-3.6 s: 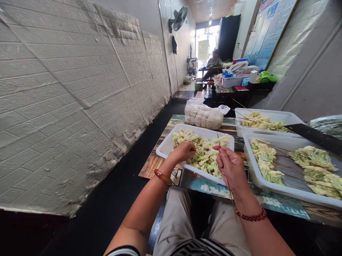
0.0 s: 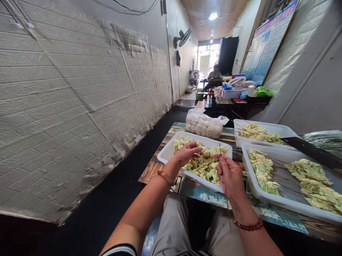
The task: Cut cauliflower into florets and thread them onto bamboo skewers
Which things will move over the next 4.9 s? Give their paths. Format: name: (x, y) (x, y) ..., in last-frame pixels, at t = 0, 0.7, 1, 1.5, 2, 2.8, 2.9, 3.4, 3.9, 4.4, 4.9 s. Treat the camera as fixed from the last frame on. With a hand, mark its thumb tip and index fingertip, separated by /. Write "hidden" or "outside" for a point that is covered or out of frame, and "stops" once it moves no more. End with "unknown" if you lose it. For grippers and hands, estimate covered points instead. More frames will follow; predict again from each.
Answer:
bamboo skewer: (224, 181) (219, 181) (218, 180) (221, 180) (220, 177) (222, 180) (221, 180) (216, 178) stops
cauliflower floret: (198, 148) (199, 152) (203, 155) (202, 154) (203, 156) (199, 151) (198, 151) (196, 152) (195, 152) (194, 151) (195, 149)
left hand: (203, 150)/(204, 148) (199, 149)/(197, 151) (203, 154)/(201, 157) (198, 149)/(204, 151) (204, 161)/(206, 154) (199, 149)/(200, 148) (200, 150)/(201, 148) (200, 152)/(201, 151) (200, 151)/(198, 157) (197, 148)/(201, 149) (196, 150)/(196, 145)
right hand: (220, 158)/(214, 156) (211, 159)/(208, 156) (210, 157)/(207, 155) (210, 155)/(210, 155) (208, 157)/(208, 156) (211, 158)/(206, 154) (211, 158)/(206, 154) (206, 160)/(201, 158) (202, 161)/(199, 160) (205, 159)/(202, 158) (205, 161)/(201, 160)

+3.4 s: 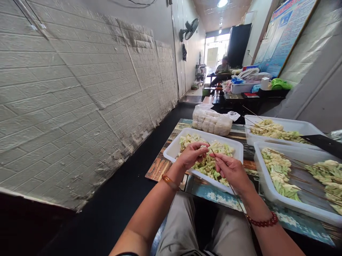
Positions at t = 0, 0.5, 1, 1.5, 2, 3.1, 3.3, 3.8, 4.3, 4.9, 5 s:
cauliflower floret: (204, 149) (202, 150) (202, 148) (203, 146) (200, 143) (199, 143) (199, 145) (199, 146) (198, 145) (201, 147) (201, 148)
left hand: (208, 149)/(209, 148) (208, 149)/(206, 154) (204, 144)/(209, 146) (204, 147)/(204, 141) (203, 145)/(200, 138) (203, 145)/(199, 137) (203, 145)/(200, 142) (203, 145)/(199, 143) (203, 145)/(199, 143) (205, 147)/(201, 144) (205, 147)/(202, 144)

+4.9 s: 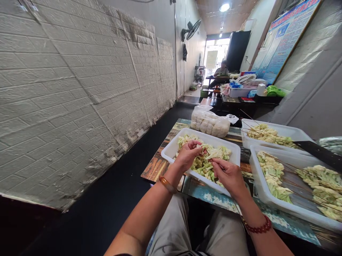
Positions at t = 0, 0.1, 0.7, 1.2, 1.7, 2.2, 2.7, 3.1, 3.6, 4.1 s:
cauliflower floret: (200, 148) (201, 149) (203, 148) (203, 150) (205, 153) stops
left hand: (205, 148)/(201, 145) (205, 149)/(202, 145) (205, 148)/(203, 145) (206, 151)/(202, 144) (207, 150)/(206, 149) (204, 146)/(204, 144) (208, 149)/(205, 154) (210, 155)/(206, 154) stops

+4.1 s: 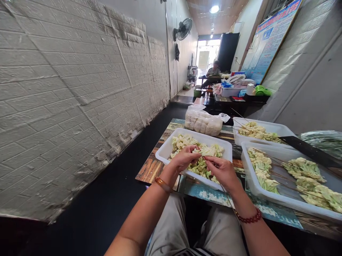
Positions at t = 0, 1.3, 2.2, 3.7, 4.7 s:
bamboo skewer: (219, 182) (217, 183) (227, 181) (231, 182) (221, 178)
cauliflower floret: (197, 152) (195, 151) (188, 146) hidden (193, 146)
left hand: (204, 156)/(201, 154) (203, 151)/(198, 154) (192, 140)/(194, 143) unknown
right hand: (206, 161)/(202, 159) (203, 160)/(200, 162) (217, 155)/(214, 154) (228, 152)/(221, 151) (213, 159)/(209, 158)

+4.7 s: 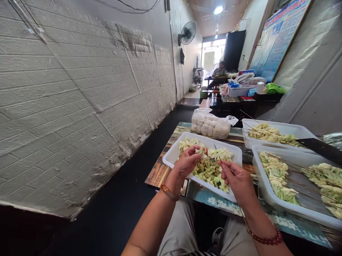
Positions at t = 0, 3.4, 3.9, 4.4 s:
bamboo skewer: (231, 185) (237, 197) stops
black cleaver: (323, 149) (199, 163) (221, 147) (204, 157)
right hand: (221, 164)/(218, 163) (233, 183)/(217, 164) (240, 175)/(234, 161) (236, 182)/(225, 163)

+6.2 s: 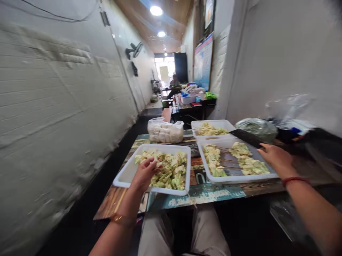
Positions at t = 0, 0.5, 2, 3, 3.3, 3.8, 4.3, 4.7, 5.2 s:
bamboo skewer: (189, 193) (189, 193) (181, 187) (181, 192) (185, 190) (185, 189) (184, 190) (181, 192) (182, 195)
black cleaver: (248, 139) (237, 142) stops
cauliflower floret: (157, 164) (155, 164) (150, 168) (151, 164) stops
left hand: (160, 162)/(157, 161) (159, 164)/(159, 161) (153, 167)/(154, 163) (151, 165)/(153, 159) (151, 164)/(154, 159) (151, 164)/(155, 159) (151, 164)/(155, 159) (152, 167)/(153, 160) (147, 162)/(155, 160)
right hand: (260, 149)/(263, 148) (226, 154)/(223, 151) (167, 173)/(169, 170) (168, 176)/(169, 172) (173, 172)/(173, 170) (174, 171)/(174, 174) (173, 172)/(173, 173) (167, 176)/(169, 174) (166, 178)/(168, 177)

